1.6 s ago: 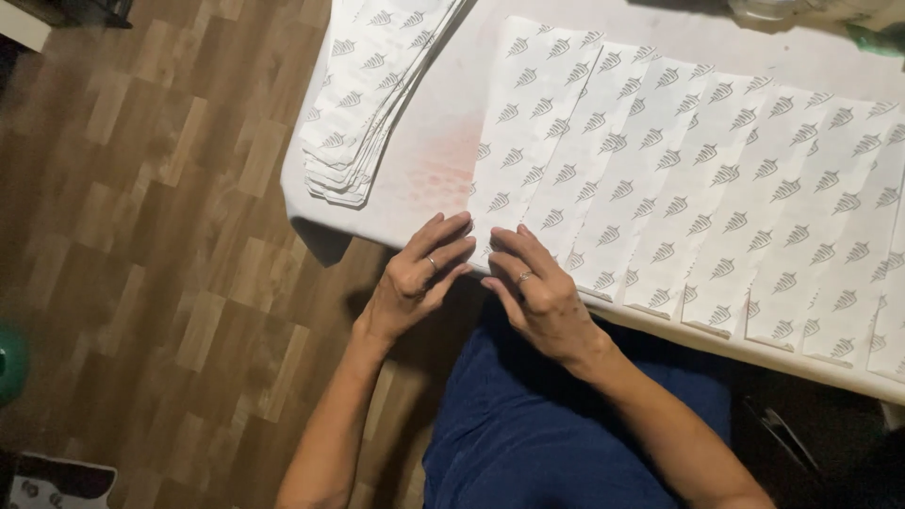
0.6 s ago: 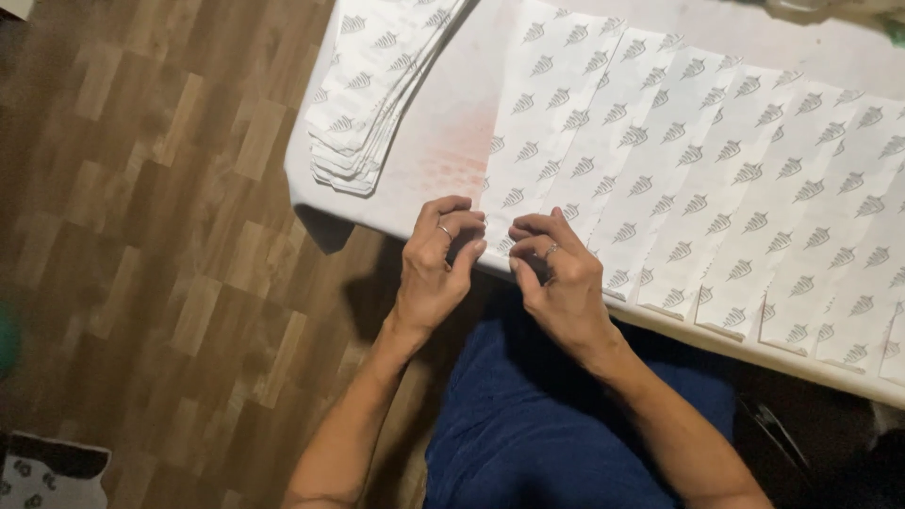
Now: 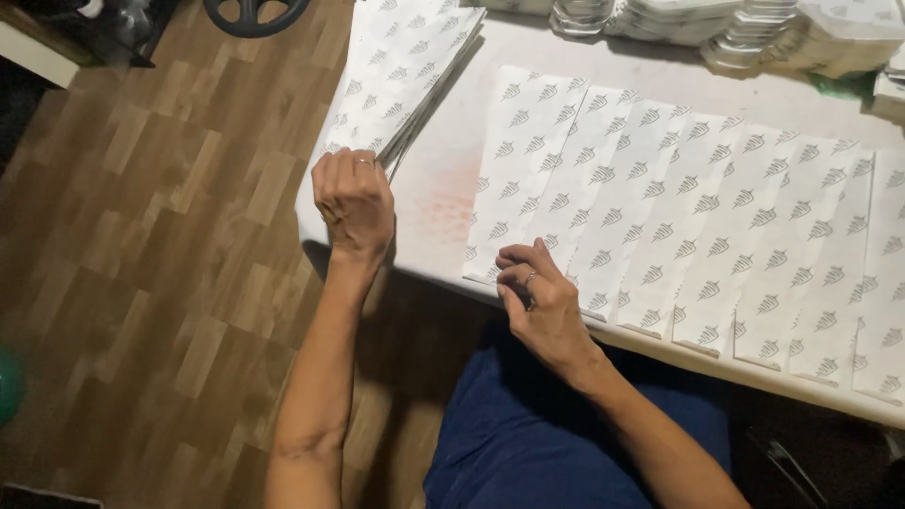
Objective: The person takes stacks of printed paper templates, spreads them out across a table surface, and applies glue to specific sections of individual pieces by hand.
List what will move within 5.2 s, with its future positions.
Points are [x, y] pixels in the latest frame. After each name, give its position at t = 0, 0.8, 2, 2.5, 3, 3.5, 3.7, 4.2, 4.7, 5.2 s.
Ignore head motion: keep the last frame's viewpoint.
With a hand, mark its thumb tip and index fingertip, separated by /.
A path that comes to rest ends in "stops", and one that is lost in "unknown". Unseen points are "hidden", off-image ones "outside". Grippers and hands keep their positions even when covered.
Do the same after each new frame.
white printed paper bag: [396, 78] [484, 155] [470, 164] [468, 165] [469, 165] [470, 166] [470, 163] [470, 167] [469, 166] [483, 159]
left hand: [370, 163]/[369, 161] [482, 258]/[462, 226] [420, 265]/[418, 265] [418, 268]/[415, 265] [417, 271]/[416, 269] [424, 261]/[412, 261] [428, 263]/[408, 256] [408, 253]/[409, 253] [455, 251]/[453, 217] [462, 249]/[465, 224]
right hand: [497, 285]/[499, 284] [500, 282]/[494, 272] [432, 270]/[441, 273] [434, 274]/[440, 275] [431, 279]/[440, 277] [437, 266]/[447, 274] [439, 267]/[448, 272] [445, 276]/[444, 267] [478, 280]/[483, 248] [504, 281]/[517, 248]

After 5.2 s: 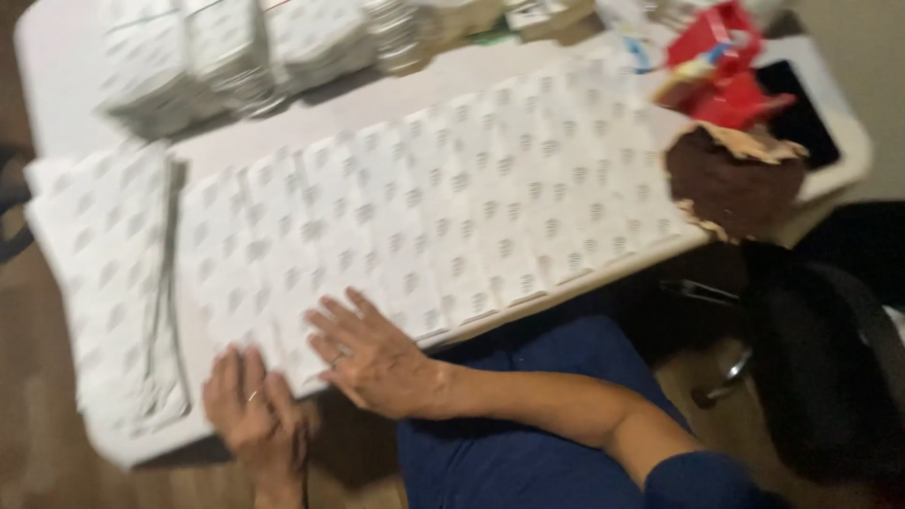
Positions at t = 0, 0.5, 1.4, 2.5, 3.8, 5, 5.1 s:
glue bottle with blue nozzle: [689, 76] [689, 76] [761, 160] [725, 214] [745, 219] [740, 221] [737, 222]
left hand: [266, 374]/[250, 352] [355, 319]/[345, 303] [633, 227]/[639, 215] [647, 249]/[641, 214] [654, 237]/[638, 214] [622, 214]/[640, 208] [612, 216]/[626, 208]
right hand: [323, 371]/[313, 336] [678, 145]/[679, 132] [745, 170]/[786, 142] [708, 225]/[729, 203] [736, 225]/[763, 208] stops

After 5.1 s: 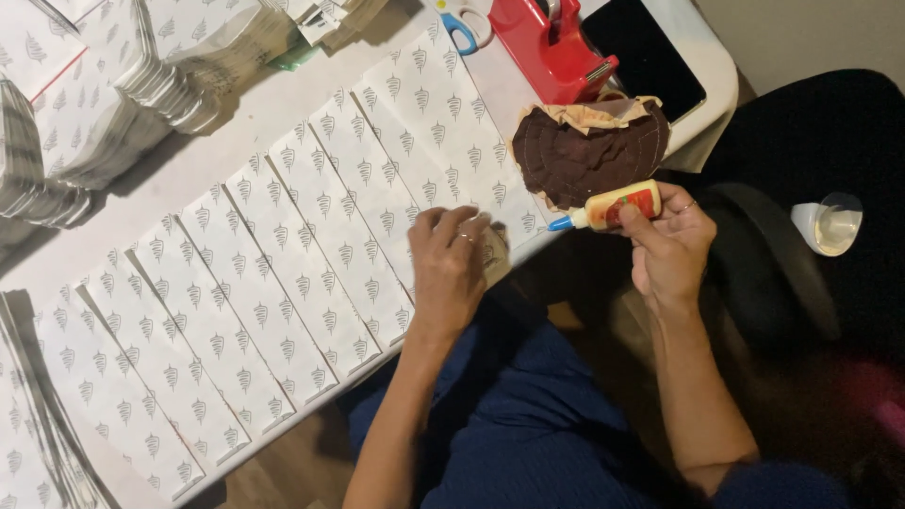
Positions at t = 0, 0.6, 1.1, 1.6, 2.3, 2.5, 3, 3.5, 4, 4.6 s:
glue bottle with blue nozzle: [614, 209] [531, 255] [553, 242] [536, 249] [496, 272] [466, 290] [502, 271] [501, 266] [470, 288] [423, 316]
left hand: [478, 235]/[490, 225] [478, 286]/[470, 260] [477, 272]/[468, 260] [458, 266]/[468, 261] [437, 312]/[430, 302] [439, 318]/[429, 300] [430, 301]/[427, 297] [413, 306]/[425, 298] [391, 341]/[388, 333] [399, 352]/[385, 332]
right hand: [620, 206]/[641, 185] [521, 264]/[532, 236] [553, 250]/[567, 219] [533, 256]/[545, 226] [492, 281]/[501, 250] [463, 299]/[467, 271] [505, 276]/[514, 247] [504, 271]/[513, 243] [474, 296]/[482, 264] [420, 327]/[420, 301]

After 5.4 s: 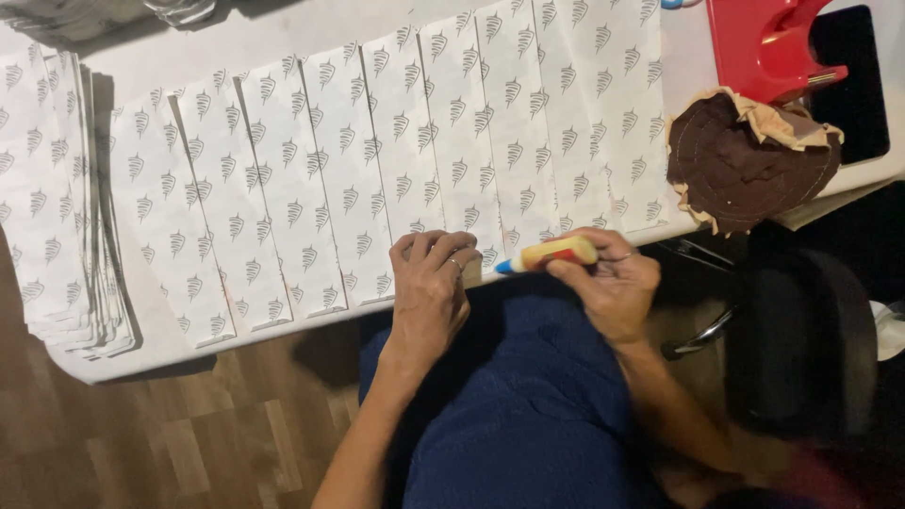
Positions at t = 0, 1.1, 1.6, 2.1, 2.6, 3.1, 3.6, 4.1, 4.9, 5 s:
glue bottle with blue nozzle: [553, 254] [460, 277] [474, 274] [517, 262] [419, 285] [418, 282] [388, 294] [443, 272] [312, 310] [337, 301]
left hand: [454, 271]/[479, 260] [427, 303]/[420, 273] [413, 276]/[421, 271] [389, 283]/[408, 269] [368, 312]/[361, 285] [367, 312]/[356, 284] [345, 295]/[358, 286] [318, 294]/[322, 288] [313, 333]/[295, 303] [312, 329]/[295, 303]
right hand: [553, 264]/[569, 236] [458, 288]/[467, 257] [469, 284]/[482, 254] [518, 267]/[535, 238] [413, 296]/[421, 264] [415, 290]/[420, 263] [389, 301]/[395, 274] [446, 276]/[459, 248] [311, 318]/[307, 296] [334, 309]/[332, 287]

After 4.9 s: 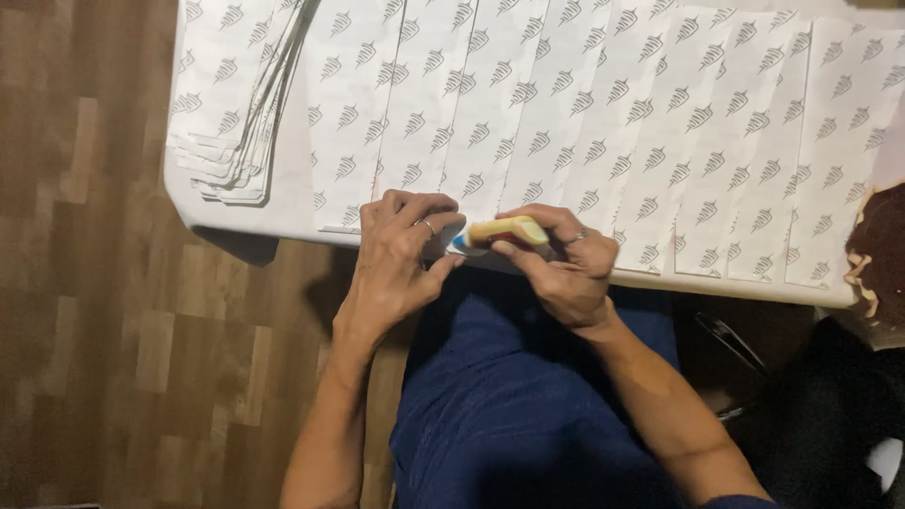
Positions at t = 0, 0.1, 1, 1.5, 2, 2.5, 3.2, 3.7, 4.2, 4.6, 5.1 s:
glue bottle with blue nozzle: [502, 233] [528, 234] [555, 237] [459, 224] [436, 222] [429, 227] [417, 218] [303, 219] [351, 222] [320, 220] [496, 211]
left hand: [458, 261]/[464, 223] [462, 257]/[464, 223] [433, 225]/[456, 221] [397, 241]/[393, 212] [392, 250]/[391, 216] [388, 233]/[392, 213] [326, 212]/[322, 202] [321, 246]/[317, 203] [327, 236]/[318, 203] [315, 233]/[319, 199] [301, 223]/[327, 203]
right hand: [493, 241]/[507, 217] [518, 241]/[534, 217] [556, 242]/[576, 216] [457, 235]/[474, 205] [441, 230]/[451, 203] [439, 234]/[451, 206] [433, 219]/[447, 189] [322, 226]/[323, 195] [364, 227]/[370, 193] [348, 224]/[351, 196] [511, 213]/[525, 180]

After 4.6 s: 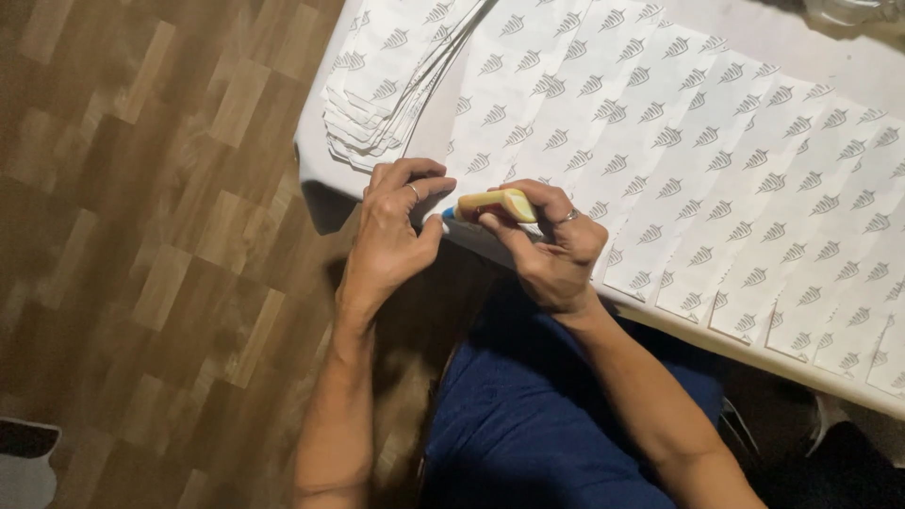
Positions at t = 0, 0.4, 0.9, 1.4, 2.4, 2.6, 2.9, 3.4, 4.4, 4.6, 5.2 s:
glue bottle with blue nozzle: [492, 206] [629, 241] [884, 398] outside outside outside outside stops
right hand: [488, 216]/[508, 190] [640, 245]/[660, 217] [884, 378]/outside outside outside outside outside outside outside outside outside

